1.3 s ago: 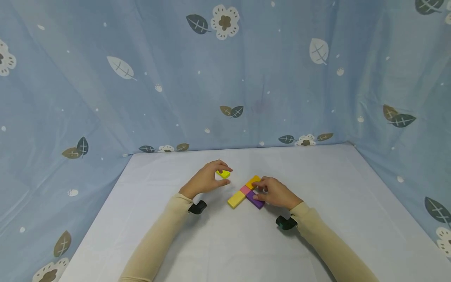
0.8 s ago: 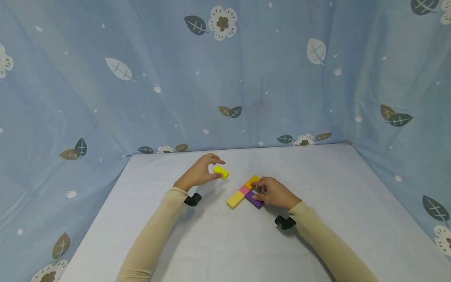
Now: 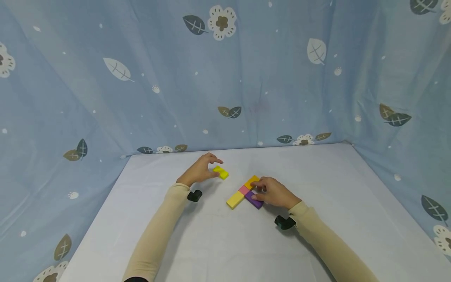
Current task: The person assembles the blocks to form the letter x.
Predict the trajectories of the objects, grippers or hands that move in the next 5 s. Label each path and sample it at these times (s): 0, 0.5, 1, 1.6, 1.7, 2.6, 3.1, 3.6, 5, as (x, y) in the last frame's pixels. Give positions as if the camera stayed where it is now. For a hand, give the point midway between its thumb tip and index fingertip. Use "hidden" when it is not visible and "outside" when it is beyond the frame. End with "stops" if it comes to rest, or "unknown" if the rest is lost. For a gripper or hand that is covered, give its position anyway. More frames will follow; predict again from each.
left hand: (219, 170) (220, 172) (220, 175) (220, 176) (220, 176) (220, 177) (220, 178) (221, 178) (226, 180)

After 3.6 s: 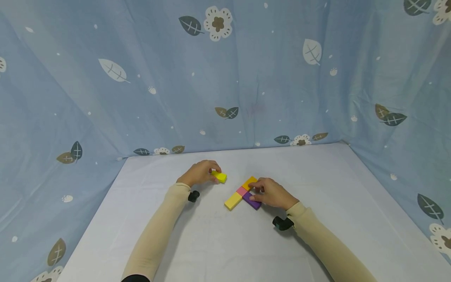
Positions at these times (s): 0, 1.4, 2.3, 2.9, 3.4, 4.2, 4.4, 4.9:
bright yellow rectangular block: (219, 176) (224, 177) (227, 180) (228, 181) (230, 183) stops
left hand: (218, 179) (223, 181) (227, 183) (228, 185) (229, 185) (231, 188) stops

